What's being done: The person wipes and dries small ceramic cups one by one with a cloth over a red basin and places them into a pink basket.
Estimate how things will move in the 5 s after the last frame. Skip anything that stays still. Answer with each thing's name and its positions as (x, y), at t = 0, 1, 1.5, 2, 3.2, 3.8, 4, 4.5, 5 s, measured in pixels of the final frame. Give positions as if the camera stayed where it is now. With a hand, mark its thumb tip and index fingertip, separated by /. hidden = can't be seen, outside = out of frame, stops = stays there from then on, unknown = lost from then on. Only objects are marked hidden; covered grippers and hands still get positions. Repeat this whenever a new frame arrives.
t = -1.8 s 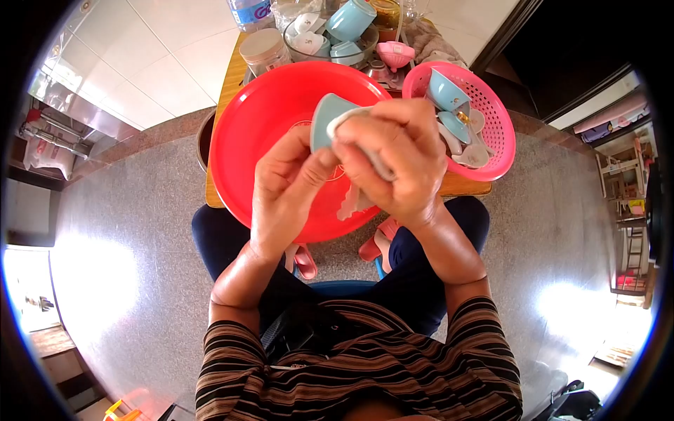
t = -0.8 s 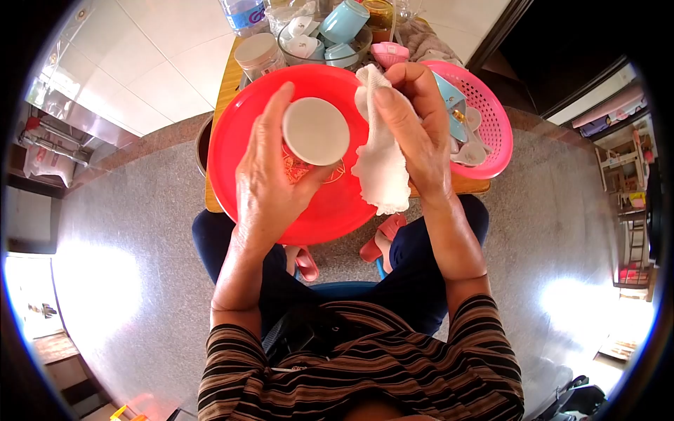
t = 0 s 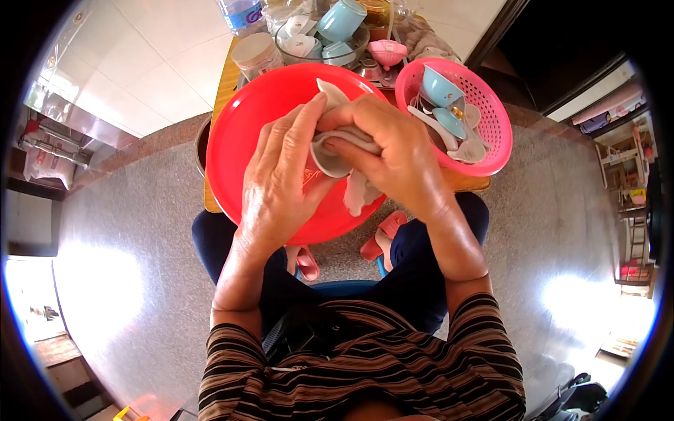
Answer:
white cloth: (350, 142) (559, 143) (557, 143) (546, 132) (346, 78) (354, 118) (363, 119) (368, 91) (389, 154)
small light blue teacup: (333, 154) (412, 87) (419, 89) stops
tall light blue spouted cup: (342, 20) (342, 20) (342, 20) (342, 20) hidden (305, 139) (304, 127) (285, 121) (299, 145)
left hand: (331, 167)/(319, 97) (438, 117)/(435, 65) (437, 109)/(429, 69) (357, 21)/outside (260, 98)/(284, 71) (321, 162)/(323, 97) (337, 156)/(305, 75) (321, 140)/(325, 129) (333, 186)/(337, 169)
right hand: (328, 149)/(323, 133) (584, 113)/(585, 105) (587, 118)/(588, 105) (568, 98)/(563, 87) (339, 162)/(352, 96) (321, 172)/(347, 69) (328, 148)/(343, 82) (351, 120)/(357, 79) (390, 123)/(369, 99)

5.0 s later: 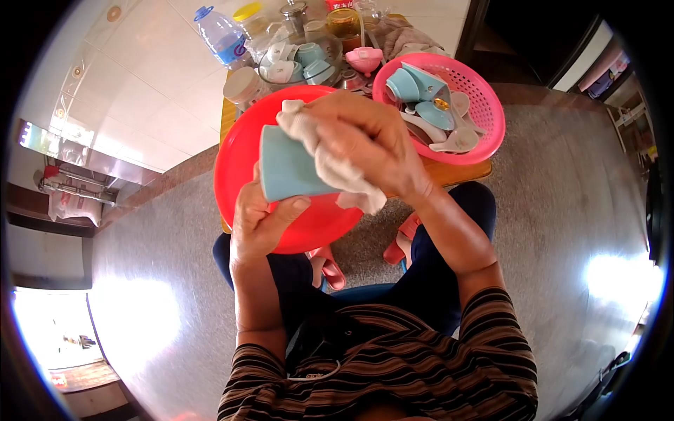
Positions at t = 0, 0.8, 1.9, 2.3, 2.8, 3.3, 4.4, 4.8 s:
white cloth: (332, 163) (326, 139) (310, 158) (293, 112) (326, 196) (300, 196) (303, 204) (309, 173)
tall light blue spouted cup: (295, 163) (255, 143) (247, 121) (264, 150) (252, 153) (247, 148) (253, 148) (239, 144)
left hand: (306, 197)/(308, 182) (270, 170)/(262, 160) (218, 154)/(222, 113) (255, 158)/(250, 130) (230, 145)/(237, 130) (224, 149)/(229, 126) (227, 161)/(234, 127) (193, 151)/(224, 132)
right hand: (323, 136)/(306, 119) (324, 115)/(312, 101) (272, 105)/(265, 120) (296, 142)/(286, 122) (297, 175)/(276, 167) (270, 178)/(256, 153) (269, 197)/(252, 170) (292, 158)/(279, 139)

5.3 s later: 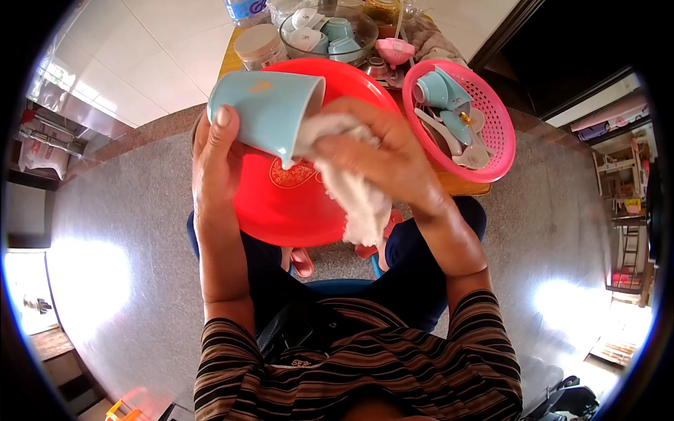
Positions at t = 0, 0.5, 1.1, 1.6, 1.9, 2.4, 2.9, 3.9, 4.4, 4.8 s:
white cloth: (350, 184) (357, 203) (361, 194) (508, 136) (510, 152) (504, 141) (484, 96) (511, 82) (538, 97) (525, 88)
tall light blue spouted cup: (266, 112) (268, 115) (283, 100) (495, 79) (497, 113) (486, 123) hidden hidden hidden hidden
small white teacup: (306, 19) (306, 19) (306, 19) (306, 19) (306, 19) (306, 19) (306, 19) (306, 19) (309, 19) outside
left hand: (217, 105)/(246, 87) (230, 111)/(243, 85) (280, 128)/(265, 82) (282, 113)/(276, 75) (278, 105)/(273, 73) (270, 102)/(271, 79) (322, 109)/(319, 85) (317, 18)/(300, 10) (314, 25)/(304, 10) (318, 3)/outside
right hand: (312, 169)/(300, 137) (304, 171)/(287, 142) (322, 142)/(325, 129) (506, 76)/(518, 76) (504, 104)/(514, 105) (497, 104)/(505, 99) (529, 76)/(527, 63) (512, 73)/(517, 52) (559, 87)/(558, 71) (544, 74)/(545, 60)

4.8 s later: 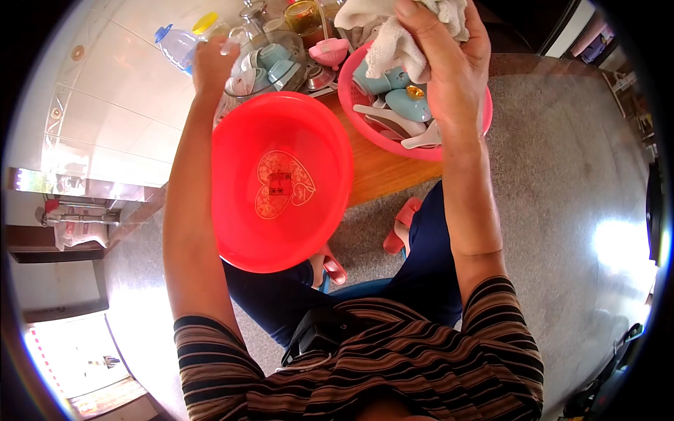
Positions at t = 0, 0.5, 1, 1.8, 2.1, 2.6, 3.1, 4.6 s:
white cloth: (398, 37) (261, 134) (234, 178) (237, 189) (253, 200) (256, 206) (243, 168) (245, 178)
small white teacup: (232, 44) (232, 128) (203, 168) (215, 181) (218, 182) (225, 192) (206, 182) (209, 180)
left hand: (237, 47)/(224, 40) (204, 133)/(227, 114) (200, 186)/(200, 151) (230, 193)/(217, 156) (244, 196)/(219, 153) (239, 209)/(222, 169) (215, 190)/(217, 184) (187, 191)/(205, 178)
right hand: (408, 3)/outside (252, 143)/(251, 106) (245, 192)/(227, 173) (238, 188)/(225, 173) (231, 184)/(223, 169) (228, 188)/(227, 173) (231, 156)/(231, 137) (234, 161)/(230, 141)

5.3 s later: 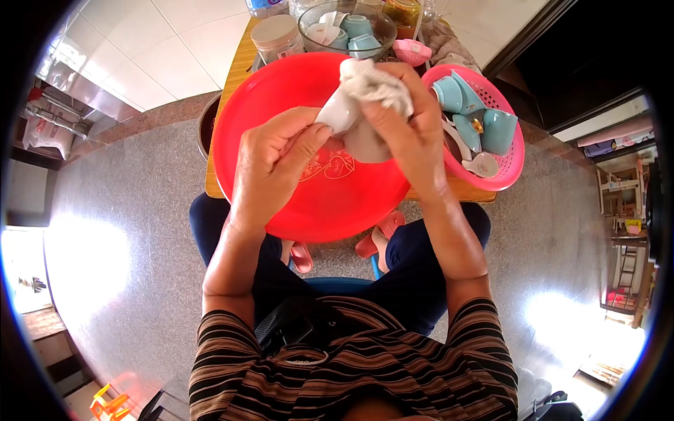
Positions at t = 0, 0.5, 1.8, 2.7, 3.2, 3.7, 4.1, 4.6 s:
white cloth: (371, 103) (365, 111) (465, 101) (385, 145) (350, 119) (345, 144) (341, 147) (339, 148)
small white teacup: (338, 112) (343, 115) (387, 104) (438, 131) (379, 134) (390, 124) (394, 127) (398, 125)
left hand: (325, 130)/(330, 125) (329, 133)/(331, 125) (327, 126)/(330, 111) (359, 150)/(328, 80) (343, 164)/(312, 95) (336, 146)/(313, 92) (336, 143)/(326, 103) (332, 142)/(323, 99)
right hand: (366, 95)/(363, 77) (363, 86)/(361, 78) (492, 82)/(487, 65) (362, 114)/(364, 91) (345, 136)/(344, 101) (334, 163)/(327, 132) (326, 162)/(325, 133) (325, 164)/(321, 132)

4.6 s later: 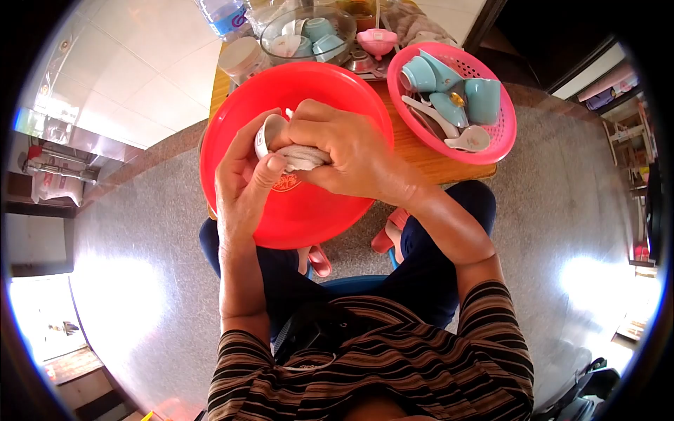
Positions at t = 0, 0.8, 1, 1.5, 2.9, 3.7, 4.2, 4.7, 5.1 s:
white cloth: (300, 156) (293, 157) (307, 155) (299, 164) (585, 104) (592, 110) (571, 98) (515, 76) (308, 107)
small white teacup: (271, 137) (273, 139) (270, 137) (264, 142) (421, 98) (440, 99) stops
small white teacup: (283, 45) (283, 45) (283, 45) (283, 45) (283, 45) (287, 44) (290, 43) (297, 32) (288, 90)
left hand: (280, 154)/(276, 114) (275, 158)/(280, 121) (277, 162)/(268, 113) (272, 170)/(265, 116) (426, 126)/(426, 77) (358, 48)/(353, 30) (292, 56)/(275, 39) (281, 35)/(292, 43) (270, 105)/(285, 83)
right hand: (292, 173)/(279, 145) (292, 165)/(283, 142) (302, 172)/(290, 146) (289, 181)/(279, 156) (614, 94)/(614, 74) unknown

